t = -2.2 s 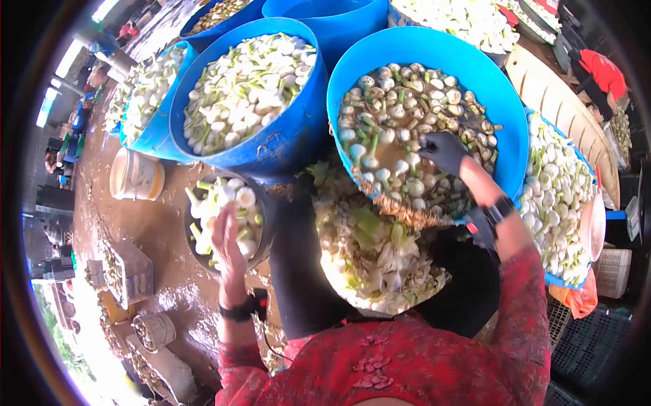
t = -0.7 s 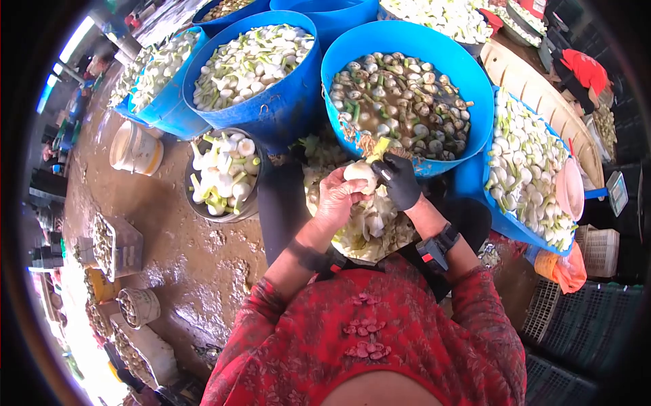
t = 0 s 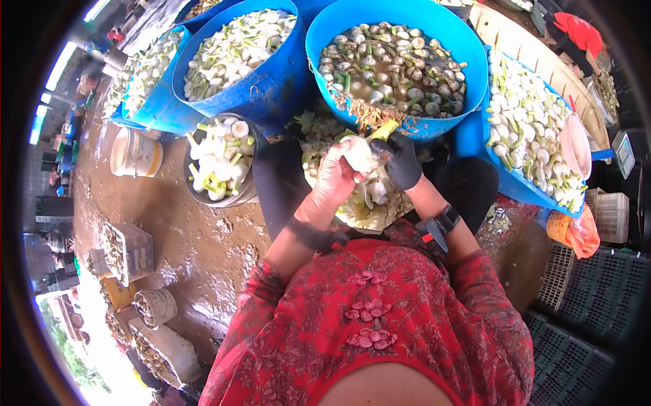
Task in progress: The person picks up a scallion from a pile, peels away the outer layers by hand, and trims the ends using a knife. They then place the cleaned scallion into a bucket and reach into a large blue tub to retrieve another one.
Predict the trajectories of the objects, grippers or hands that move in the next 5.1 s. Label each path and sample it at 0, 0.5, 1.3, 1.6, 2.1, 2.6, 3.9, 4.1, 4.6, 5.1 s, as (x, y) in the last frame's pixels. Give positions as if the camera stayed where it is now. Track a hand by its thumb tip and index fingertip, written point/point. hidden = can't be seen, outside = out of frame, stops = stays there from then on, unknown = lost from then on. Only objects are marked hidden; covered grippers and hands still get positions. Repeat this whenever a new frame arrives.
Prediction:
white scallion bulb with green stalk: (360, 151) (353, 158) (342, 167) (351, 171) (308, 149) (328, 145) (341, 165) (339, 167) (185, 158) hidden
small knife: hidden hidden hidden hidden hidden (359, 150) (366, 166) (367, 163) hidden hidden
left hand: (346, 142)/(361, 144) (345, 142)/(368, 164) (343, 166)/(336, 153) (344, 182)/(355, 162) (295, 140)/(316, 135) (314, 137)/(334, 128) (337, 143)/(340, 148) (335, 147)/(338, 151) (182, 147)/(182, 153) (212, 129)/(213, 125)
right hand: (374, 143)/(371, 140) (382, 172)/(374, 169) (309, 130)/(308, 119) (371, 147)/(376, 134) (392, 160)/(393, 146) (354, 164)/(356, 135) (352, 174)/(350, 156) (354, 165)/(354, 160) (380, 118)/(382, 103) (381, 116)/(380, 104)

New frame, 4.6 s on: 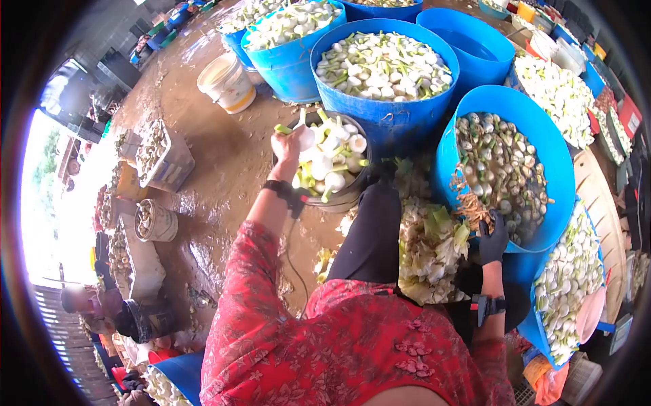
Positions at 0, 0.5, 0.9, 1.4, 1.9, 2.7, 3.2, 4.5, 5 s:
white scallion bulb with green stalk: hidden hidden hidden hidden (477, 194) (460, 233) (465, 239) (442, 243) (430, 224)
left hand: (305, 125)/(300, 130) (350, 134)/(350, 130) (459, 182)/(460, 186) (463, 176)/(462, 180) (477, 207)/(480, 189) (457, 215)/(467, 232) (474, 237)/(471, 242) (445, 224)/(448, 226) (424, 197)/(428, 214)
right hand: (483, 222)/(492, 212) (485, 221)/(489, 210) (495, 165)/(498, 168) (474, 151)/(474, 147) (491, 192)/(488, 192) (471, 244)/(474, 233) (471, 251)/(479, 242) (479, 255)/(475, 249) (453, 261)/(467, 243)

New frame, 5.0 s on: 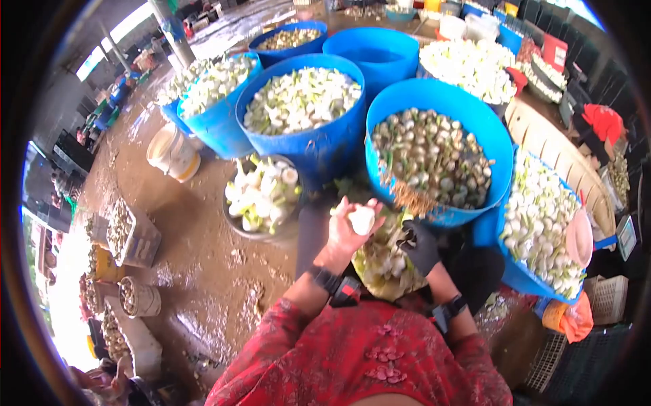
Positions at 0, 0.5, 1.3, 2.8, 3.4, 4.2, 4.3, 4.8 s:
white scallion bulb with green stalk: (359, 218) (256, 225) (233, 192) stops
white scallion bulb with green stalk: hidden hidden hidden (391, 214) (389, 224) (384, 223) (384, 229) (388, 230)
left hand: (344, 196)/(351, 208) (260, 221)/(250, 217) (356, 178)/(366, 184) (398, 227)/(392, 203) (380, 215)/(393, 216) (390, 228)/(388, 224) (387, 233)/(390, 228) (395, 241)/(387, 222)
right hand: (400, 245)/(406, 224) (420, 206)/(426, 194) (426, 191)/(426, 181) (400, 204)/(399, 206) (405, 226)/(404, 220) (401, 226)/(404, 220) (405, 225)/(408, 218) (399, 232)/(401, 225)

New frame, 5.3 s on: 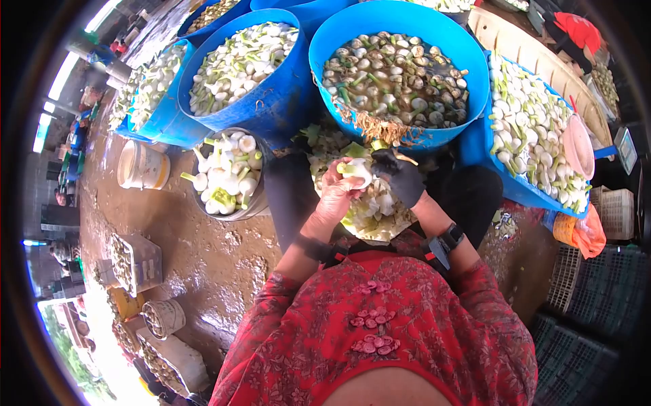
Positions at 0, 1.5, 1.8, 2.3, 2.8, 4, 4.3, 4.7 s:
small knife: hidden (398, 170) (374, 172) hidden hidden hidden hidden hidden
left hand: (360, 178)/(356, 162) (351, 181)/(365, 165) (352, 173)/(352, 158) (326, 160)/(352, 159) (336, 158)/(346, 156) (349, 164)/(356, 162) (345, 163)/(353, 162) (354, 177)/(358, 157)
right hand: (377, 164)/(376, 157) (392, 162)/(388, 156) (376, 176)/(374, 167) (361, 191)/(365, 163) (364, 184)/(367, 172) (371, 195)/(366, 181) (376, 185)/(375, 172) (375, 180)/(378, 176)

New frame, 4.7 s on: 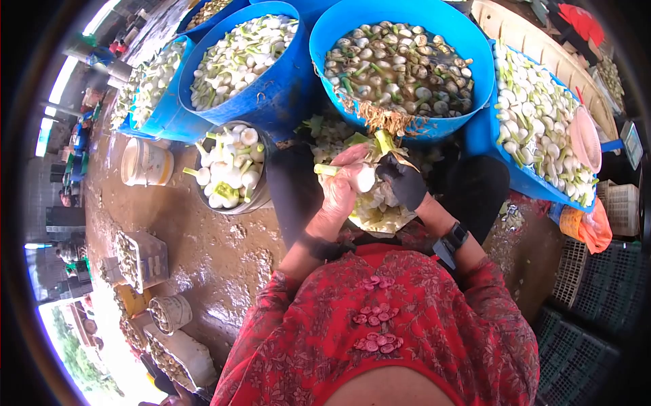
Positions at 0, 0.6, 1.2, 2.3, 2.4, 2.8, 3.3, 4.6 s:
white scallion bulb with green stalk: (358, 177) (357, 181) (355, 186) (339, 171) (342, 174) (325, 163) (334, 165) hidden
left hand: (356, 168)/(361, 147) (349, 157)/(366, 146) (350, 174)/(373, 145) (327, 160)/(351, 137) (334, 161)/(358, 140) (320, 152)/(338, 135) (328, 156)/(338, 133) (236, 107)/(242, 105)
right hand: (379, 171)/(381, 166) (376, 186)/(371, 168) (375, 189)/(371, 168) (387, 199)/(376, 185) (393, 182)/(383, 158) (383, 171)/(381, 155) (351, 166)/(355, 155) (370, 100)/(374, 92)

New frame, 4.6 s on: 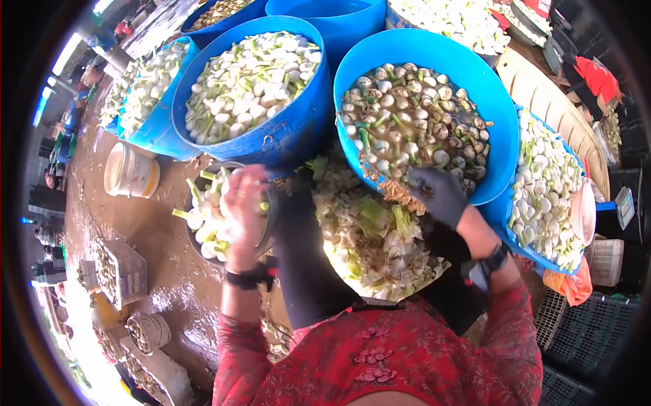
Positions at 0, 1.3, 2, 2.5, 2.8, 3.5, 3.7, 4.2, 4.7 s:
white scallion bulb with green stalk: hidden (384, 201) (386, 240) (393, 255) (384, 248) (397, 263) (399, 270) (394, 267) (378, 262)
left hand: (247, 175)/(254, 170) (364, 191)/(380, 190) (370, 234)/(380, 226) (381, 242)/(399, 246) (397, 254)/(387, 244) (407, 280)/(399, 248) (404, 285)/(404, 254) (398, 279)/(394, 252) (369, 252)/(382, 248)
right hand: (407, 191)/(412, 180) (403, 206)/(408, 180) (404, 237)/(401, 226) (408, 254)/(407, 238) (407, 252)/(408, 236) (411, 265)/(416, 253) (416, 251)/(420, 246) (412, 259)/(419, 253) (422, 260)/(420, 253)

